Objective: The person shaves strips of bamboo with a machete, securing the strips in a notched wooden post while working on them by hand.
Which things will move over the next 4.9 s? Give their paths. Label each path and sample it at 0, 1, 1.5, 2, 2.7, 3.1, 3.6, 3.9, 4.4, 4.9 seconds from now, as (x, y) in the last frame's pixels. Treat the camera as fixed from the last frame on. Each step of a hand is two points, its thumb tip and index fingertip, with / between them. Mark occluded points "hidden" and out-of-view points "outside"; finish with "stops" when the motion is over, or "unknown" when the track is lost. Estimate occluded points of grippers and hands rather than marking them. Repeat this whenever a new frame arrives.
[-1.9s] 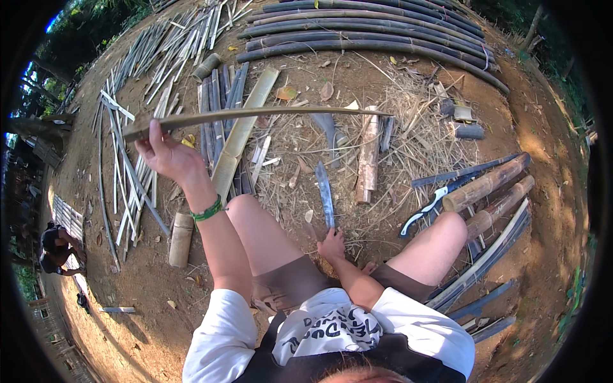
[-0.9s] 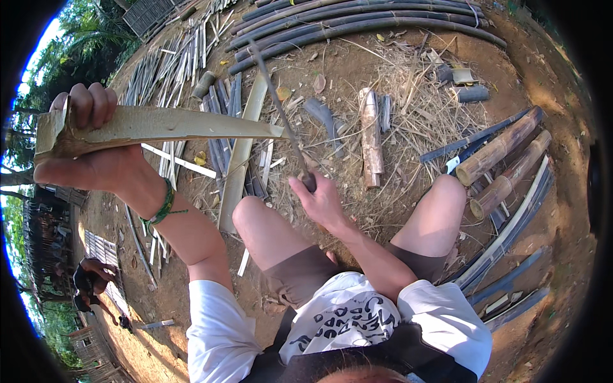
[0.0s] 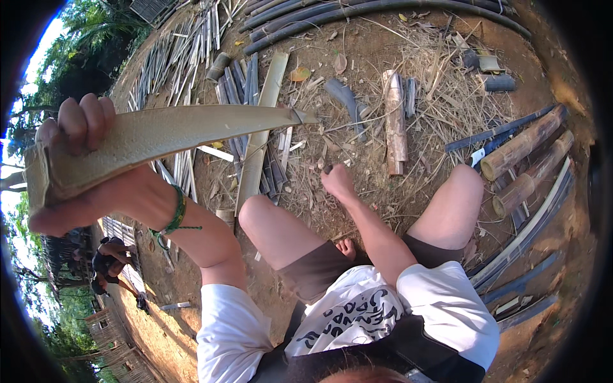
wide split bamboo strip: (177, 129) (183, 126) (178, 128) (192, 120) (186, 127) (187, 130) (186, 121) (199, 107) (193, 101) (200, 98)
machete with wooden handle: (309, 142) (299, 137) (319, 146) (334, 153) (298, 145) (300, 142) (306, 148) (324, 154) (337, 169) (331, 167)
left hand: (50, 259)/(58, 142) (45, 248)/(61, 152) (44, 229)/(62, 146) unknown
right hand: (318, 171)/(322, 178) (308, 166)/(313, 171) (328, 170)/(333, 171) (342, 183)/(346, 187) (326, 183)/(328, 182) (327, 178)/(332, 176) (325, 182)/(330, 184) (331, 188)/(337, 189) (346, 194)/(353, 198) (343, 198)/(349, 200)

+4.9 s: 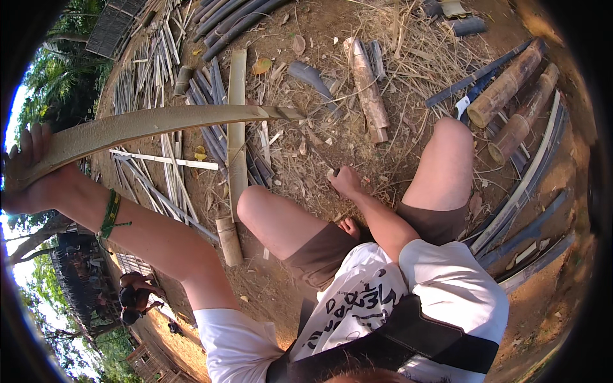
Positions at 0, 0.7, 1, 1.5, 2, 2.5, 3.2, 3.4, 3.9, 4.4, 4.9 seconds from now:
wide split bamboo strip: (153, 122) (153, 113) (146, 104) (150, 103) (131, 109) (94, 113) (149, 102) (115, 147) (140, 152) (144, 151) (151, 169)
machete with wooden handle: (314, 148) (313, 137) (312, 146) (183, 104) (196, 107) (151, 124) (123, 101) (88, 186) (188, 120) (180, 118) (133, 183)
right hand: (334, 177)/(340, 177) (323, 160)/(330, 163) (322, 171)/(328, 175) (232, 172)/(248, 176) (239, 172)/(255, 176) (212, 204)/(241, 193) (197, 161)/(228, 167) (180, 229)/(222, 218) (244, 167)/(272, 176) (243, 167)/(265, 176) (235, 204)/(259, 202)

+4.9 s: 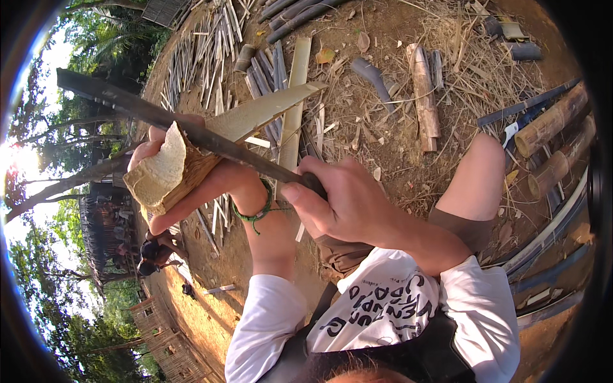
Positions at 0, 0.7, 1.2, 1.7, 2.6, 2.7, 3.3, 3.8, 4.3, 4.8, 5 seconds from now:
wide split bamboo strip: (225, 127) (228, 117) (217, 121) (180, 120) (213, 93) (215, 93) (213, 89) (223, 89) (201, 92) (204, 63) (218, 71)
machete with wooden handle: (201, 137) (223, 109) (266, 108) (256, 107) (283, 92) (302, 98) (266, 89) (343, 107) (350, 122) (372, 128) (331, 124)
left hand: (154, 231)/(150, 140) (151, 218)/(154, 127) (137, 206)/(145, 130) (89, 229)/(102, 124) (105, 200)/(126, 88) (100, 193)/(123, 87) (98, 184)/(127, 80) (99, 191)/(128, 85) (30, 153)/(74, 84) (52, 88)/(75, 59) (67, 79)/(75, 69)
right hand: (296, 174)/(315, 178) (308, 159)/(323, 168) (311, 156)/(326, 166) (319, 170)/(336, 182) (326, 140)/(337, 159) (329, 134)/(343, 155) (329, 138)/(344, 158) (347, 131)/(359, 156) (364, 148)/(367, 175) (367, 137)/(376, 159) (338, 137)/(345, 161)

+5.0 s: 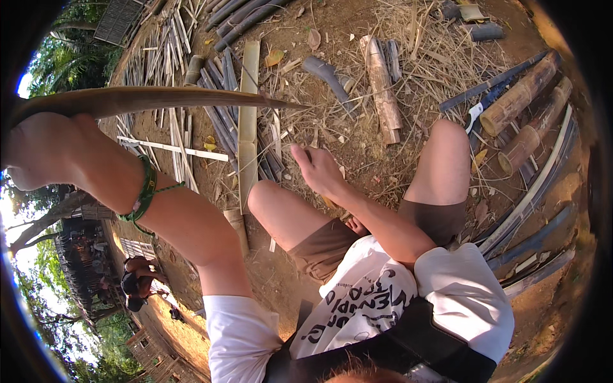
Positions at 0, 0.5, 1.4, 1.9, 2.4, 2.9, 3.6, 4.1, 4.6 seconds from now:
wide split bamboo strip: (158, 98) (159, 87) (146, 106) (139, 111) (162, 105) (151, 103) (154, 90) (152, 90) (147, 101)
machete with wooden handle: (285, 134) (213, 98) (190, 112) (240, 111) (174, 112) (228, 93) (249, 100) (290, 116) (241, 104)
right hand: (295, 147)/(306, 170) (246, 145)/(265, 161) (246, 174)/(266, 177) (258, 152)/(275, 169) (233, 158)/(258, 167) (259, 139)/(276, 161) (265, 132)/(281, 155) (294, 127)/(306, 154) (261, 130)/(282, 151)

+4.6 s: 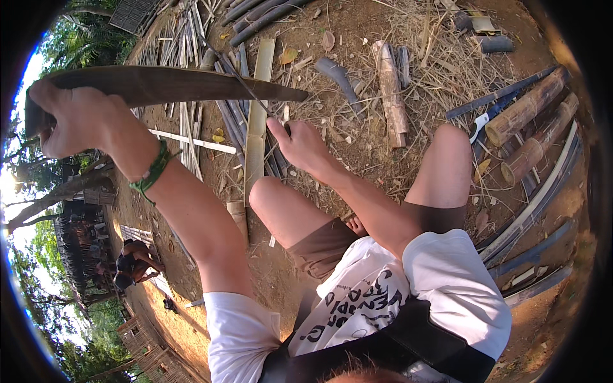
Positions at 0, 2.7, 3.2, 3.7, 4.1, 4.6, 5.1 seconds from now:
wide split bamboo strip: (168, 84) hidden hidden (196, 74) (151, 60) outside (409, 13)
machete with wooden handle: (254, 98) (339, 125) (338, 123) (345, 131) (339, 102) outside (484, 40)
right hand: (272, 124)/(290, 146) (341, 130)/(345, 153) (342, 137)/(351, 160) (353, 144)/(361, 163) (328, 132)/(345, 145) (336, 30)/(361, 44) (449, 17)/(441, 23)

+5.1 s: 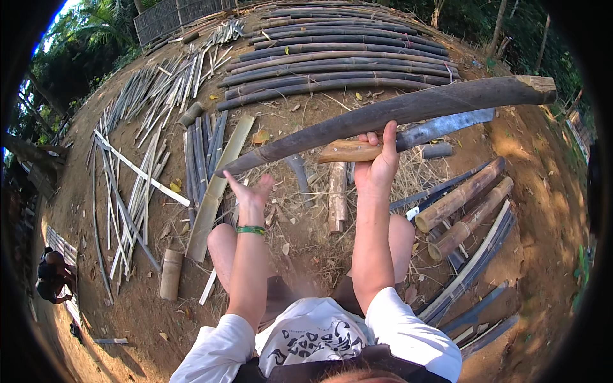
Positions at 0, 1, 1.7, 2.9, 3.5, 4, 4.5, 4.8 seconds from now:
wide split bamboo strip: (369, 120) (174, 152) (203, 154) (216, 159) (213, 147) (212, 149) (199, 144) (198, 153)
machete with wooden handle: (412, 137) (274, 205) (245, 190) (259, 204) (266, 202) (276, 206) (284, 211) (245, 201)
left hand: (225, 169)/(251, 177) (171, 143)/(174, 116) (200, 172)/(198, 118) (183, 160)/(186, 118) (174, 139)/(179, 102) (176, 133)/(180, 100) (162, 132)/(165, 102) (157, 138)/(161, 111)
right hand: (392, 123)/(387, 127) (278, 227)/(283, 244) (258, 212)/(264, 231) (269, 225)/(278, 248) (273, 219)/(280, 237) (282, 222)/(290, 240) (283, 223)/(290, 240) (256, 212)/(260, 230)

